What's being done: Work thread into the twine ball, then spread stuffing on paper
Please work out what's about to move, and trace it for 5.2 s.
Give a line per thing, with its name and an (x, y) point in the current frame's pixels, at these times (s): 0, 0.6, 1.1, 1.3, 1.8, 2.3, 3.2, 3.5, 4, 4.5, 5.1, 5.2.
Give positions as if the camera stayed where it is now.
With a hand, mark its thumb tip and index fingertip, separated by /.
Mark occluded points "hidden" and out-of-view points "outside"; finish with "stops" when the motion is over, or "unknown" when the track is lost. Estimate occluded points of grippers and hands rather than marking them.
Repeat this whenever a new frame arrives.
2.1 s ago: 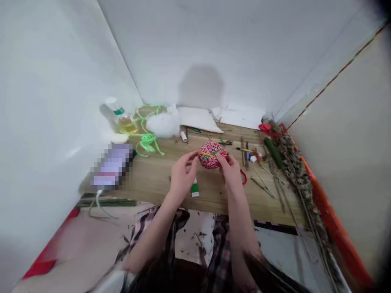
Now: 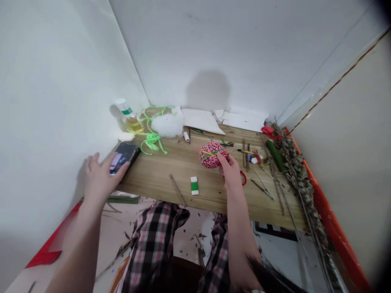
left hand: (126, 162)/(116, 153) (130, 157)/(118, 147) (127, 167)/(115, 155) (124, 170)/(115, 161) (124, 172)/(113, 161) (216, 173)/(213, 141) (160, 152)/(140, 137) (125, 159)/(107, 163) (137, 160)/(114, 150) (131, 170)/(99, 157) (126, 168)/(96, 157) (131, 166)/(100, 150)

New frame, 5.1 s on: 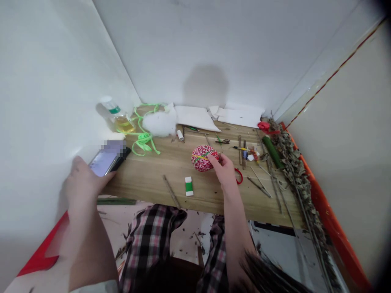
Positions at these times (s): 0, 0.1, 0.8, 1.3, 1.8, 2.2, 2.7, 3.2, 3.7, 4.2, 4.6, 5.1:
multicolored twine ball: (204, 158) (204, 158) (213, 155) (204, 154) (199, 150) (202, 154) (199, 151) (202, 151) (201, 148) (203, 150) (203, 152) (203, 153)
left hand: (116, 171)/(82, 161) (121, 169)/(85, 153) (216, 171)/(220, 140) (208, 165)/(206, 143) (203, 159)/(198, 140) (206, 165)/(203, 145) (208, 161)/(200, 143) (198, 144)/(205, 143) (193, 143)/(201, 143) (195, 145)/(201, 141) (206, 153)/(201, 143) (204, 159)/(201, 141)
right hand: (208, 155)/(209, 158) (209, 154)/(209, 158) (217, 150)/(216, 152) (219, 152)/(222, 159) (227, 152)/(231, 168) (236, 148)/(237, 166) (226, 149)/(229, 166) (216, 153)/(220, 168) (213, 154)/(217, 169) (212, 154)/(218, 166) stops

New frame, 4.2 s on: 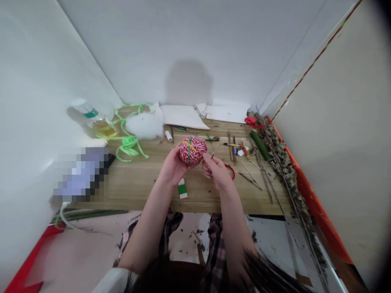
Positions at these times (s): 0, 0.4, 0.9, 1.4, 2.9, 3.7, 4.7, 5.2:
thin yellow-handled craft tool: (213, 157) (213, 158) (213, 158) (213, 158) (205, 162) (204, 162) (204, 163) (210, 159)
left hand: (184, 146)/(191, 141) (196, 153)/(191, 143) (194, 159)/(190, 141) (193, 159)/(190, 142) (195, 163)/(192, 145) (192, 164)/(191, 144) (194, 159)/(192, 144) (191, 151)/(188, 142)
right hand: (202, 154)/(209, 165) (200, 156)/(207, 166) (202, 156)/(208, 165) (201, 155)/(207, 165) (197, 162)/(205, 173) (197, 161)/(204, 173) (197, 162)/(204, 173) (201, 156)/(207, 169)

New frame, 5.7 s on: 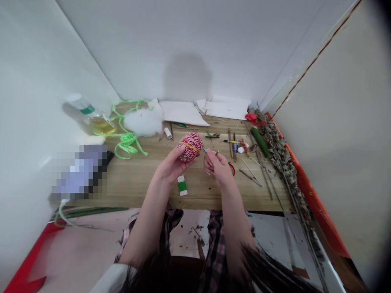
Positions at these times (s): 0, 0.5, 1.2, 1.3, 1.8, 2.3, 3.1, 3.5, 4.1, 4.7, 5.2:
thin yellow-handled craft tool: (216, 155) (213, 155) (215, 153) (214, 153) (212, 154) (213, 152) (212, 151) (212, 151) (208, 151) stops
left hand: (186, 146)/(190, 142) (188, 142)/(195, 143) (181, 144)/(188, 142) (177, 140)/(188, 141) (190, 142)/(190, 142) (186, 139)/(189, 139) (184, 141)/(188, 142) (200, 153)/(192, 147) (197, 149)/(190, 145) (180, 137)/(185, 137) (185, 140)/(191, 141)
right hand: (207, 149)/(211, 164) (204, 151)/(207, 164) (205, 151)/(208, 164) (205, 150)/(208, 163) (204, 152)/(207, 164) (205, 151)/(209, 163) (205, 150)/(206, 162) (205, 151)/(206, 162) (201, 152)/(203, 162) stops

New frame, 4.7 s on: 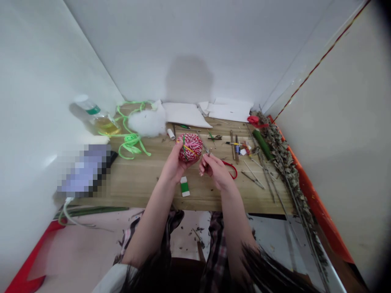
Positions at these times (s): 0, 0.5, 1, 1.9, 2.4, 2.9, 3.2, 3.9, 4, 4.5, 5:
multicolored twine ball: (189, 148) (195, 150) (194, 149) (194, 152) (192, 151) (185, 149) (183, 149) (183, 150) (183, 149) (184, 149) (180, 147)
red-handled scissors: (227, 165) (227, 165) (227, 165) (227, 165) (227, 165) (227, 165) (219, 165) (222, 160) (225, 156) (226, 149) (219, 156)
thin yellow-handled craft tool: (209, 154) (211, 154) (210, 154) (215, 153) (214, 153) (210, 176) (228, 204) stops
thin metal strip: hidden hidden hidden hidden hidden (201, 141) (201, 141) (210, 140) (213, 133) (220, 105) (201, 120)
left hand: (184, 138)/(188, 139) (189, 142)/(194, 142) (202, 156)/(190, 137) (198, 150)/(197, 144) (192, 145)/(196, 145) (190, 146)/(188, 144) (190, 146)/(185, 143) (189, 146)/(185, 143) (189, 145)/(185, 142) (189, 146)/(184, 142) (184, 143)/(177, 139)
right hand: (202, 154)/(205, 165) (204, 153)/(206, 165) (204, 154)/(206, 165) (210, 148)/(212, 162) (207, 153)/(208, 162) (209, 155)/(210, 158) (225, 165)/(225, 166) (227, 163)/(229, 163) (229, 160)/(230, 159) (224, 152)/(227, 151) (216, 157)/(222, 159)

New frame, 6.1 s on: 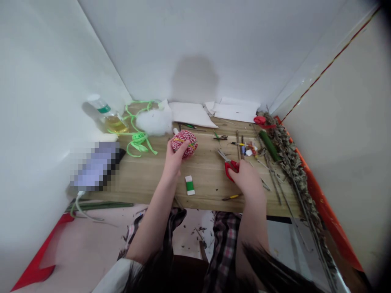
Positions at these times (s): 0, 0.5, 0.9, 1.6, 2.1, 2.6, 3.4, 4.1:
multicolored twine ball: (184, 144) (188, 145) (193, 149) (193, 150) (197, 153) (201, 153) (199, 153) (201, 156)
left hand: (190, 141)/(181, 137) (194, 144)/(185, 138) (197, 146)/(191, 141) (193, 143)/(191, 143) (190, 141)/(200, 147) (203, 154)/(199, 145) (198, 150)/(203, 151) (199, 149)/(203, 149)
right hand: (229, 169)/(235, 169) (232, 168)/(235, 165) (221, 160)/(222, 160) (200, 157)/(203, 166) (200, 158)/(201, 155) (203, 157)/(206, 159) (204, 156)/(205, 157) (203, 158)/(202, 157)

